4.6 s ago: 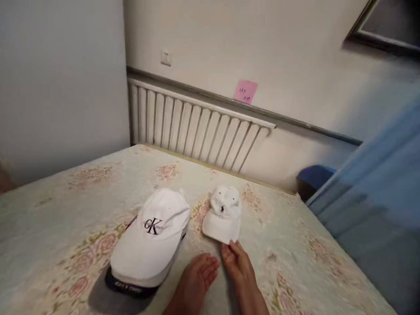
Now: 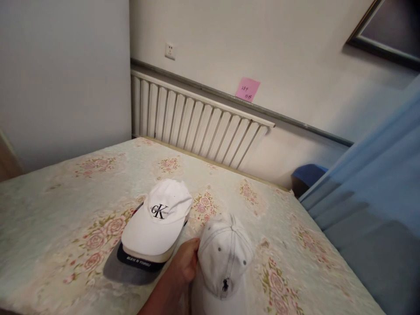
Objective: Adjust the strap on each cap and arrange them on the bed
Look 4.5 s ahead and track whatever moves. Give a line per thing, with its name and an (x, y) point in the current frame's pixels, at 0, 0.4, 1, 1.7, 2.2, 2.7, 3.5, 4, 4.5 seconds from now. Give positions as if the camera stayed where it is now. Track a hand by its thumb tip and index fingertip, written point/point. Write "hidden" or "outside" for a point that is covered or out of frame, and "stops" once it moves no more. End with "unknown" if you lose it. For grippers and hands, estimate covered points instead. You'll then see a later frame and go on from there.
white cap with small dark polo logo: (223, 264) (233, 237) (218, 201) stops
white cap with black CK logo: (159, 216) (159, 216) (159, 216) (159, 216) (159, 214) (213, 232) (231, 268) (238, 274) outside
left hand: (209, 244)/(209, 240) (198, 234)/(203, 238) (203, 239)/(203, 241) (201, 242)/(201, 243) unknown

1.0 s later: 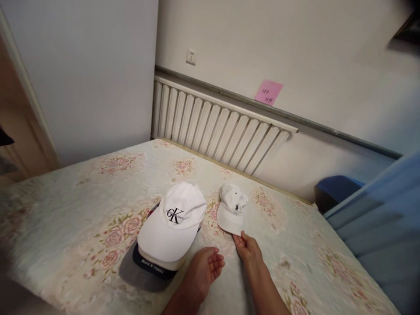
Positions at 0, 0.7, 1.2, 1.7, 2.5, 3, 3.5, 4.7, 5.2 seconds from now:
white cap with black CK logo: (174, 220) (174, 220) (174, 218) (230, 244) (252, 291) (263, 303) outside hidden hidden
right hand: (240, 231)/(243, 228) (214, 232)/(217, 230) (190, 228)/(192, 223) (248, 251)/(245, 235) (294, 294)/(279, 288) (282, 253)/(270, 258) (324, 282)/(315, 281) outside outside

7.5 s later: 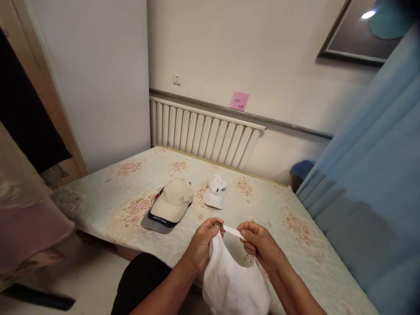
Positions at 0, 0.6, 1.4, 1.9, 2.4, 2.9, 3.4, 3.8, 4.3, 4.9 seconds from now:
white cap with black CK logo: (235, 280) (235, 281) (232, 283) (229, 284) (229, 286) (228, 286) (228, 287) (228, 282) (238, 281) (231, 291)
left hand: (220, 228)/(221, 224) (221, 229)/(222, 224) (223, 232)/(224, 226) (224, 233)/(225, 227) (225, 234)/(226, 229) (226, 235)/(226, 230) (221, 226)/(222, 230) (214, 225)/(212, 230) (217, 235)/(215, 235) (228, 243)/(226, 241)
right hand: (240, 231)/(239, 232) (239, 231)/(239, 232) (233, 234)/(233, 230) (228, 232)/(232, 231) (229, 233)/(232, 233) (229, 235)/(232, 234) (228, 234)/(232, 233) (238, 253)/(234, 254) (251, 246)/(252, 253) (231, 251)/(229, 243)

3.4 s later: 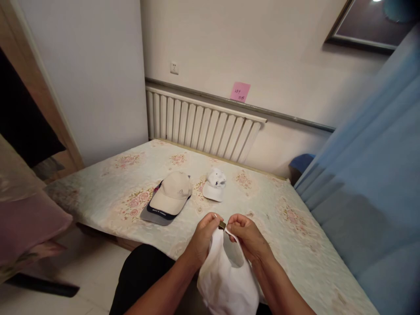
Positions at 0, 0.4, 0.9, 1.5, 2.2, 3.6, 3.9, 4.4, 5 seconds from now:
white cap with black CK logo: (227, 277) (227, 272) (238, 270) (231, 280) (232, 282) (235, 283) (235, 283) (236, 286) (240, 286)
left hand: (220, 219)/(222, 222) (214, 217)/(212, 222) (216, 227)/(215, 227) (228, 235)/(225, 233) (228, 243)/(229, 233) (225, 233)/(226, 234) (228, 218)/(232, 235) (237, 243)/(231, 247) (231, 242)/(225, 246)
right hand: (228, 226)/(231, 226) (238, 245)/(234, 245) (251, 238)/(251, 244) (231, 242)/(229, 234) (235, 243)/(233, 240) (240, 244)/(238, 243) (240, 244)/(239, 242) (237, 247)/(235, 243) (248, 253)/(243, 247)

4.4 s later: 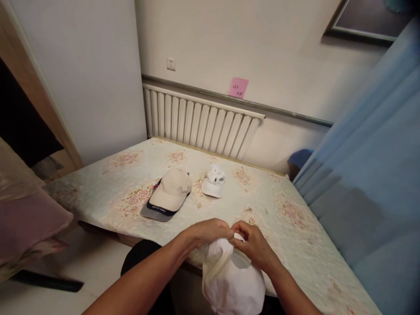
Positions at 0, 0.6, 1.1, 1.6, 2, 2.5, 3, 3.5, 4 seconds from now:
white cap with black CK logo: (233, 277) (236, 276) (236, 260) (237, 257) (239, 263) (233, 268) (230, 260) (224, 252) (234, 243)
left hand: (234, 236)/(228, 240) (228, 235)/(223, 240) (217, 223)/(213, 229) (211, 229)/(219, 232) (219, 230)/(222, 232) (219, 230)/(221, 232) (223, 219)/(225, 220) (214, 203)/(223, 206) (202, 202)/(226, 203)
right hand: (234, 240)/(232, 236) (244, 245)/(240, 240) (259, 241)/(255, 243) (260, 227)/(256, 228) (255, 231)/(251, 233) (244, 236)/(242, 235) (254, 234)/(244, 237) (244, 272)/(234, 258) (251, 255)/(242, 246)

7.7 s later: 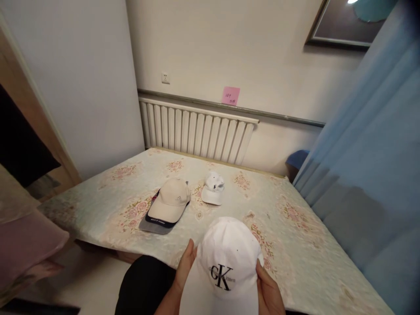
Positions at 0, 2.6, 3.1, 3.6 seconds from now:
white cap with black CK logo: (224, 270) (242, 190) (236, 186) (236, 190)
right hand: (256, 256)/(244, 247) (253, 203)/(255, 196) (243, 195)/(245, 192) (244, 201)/(246, 197)

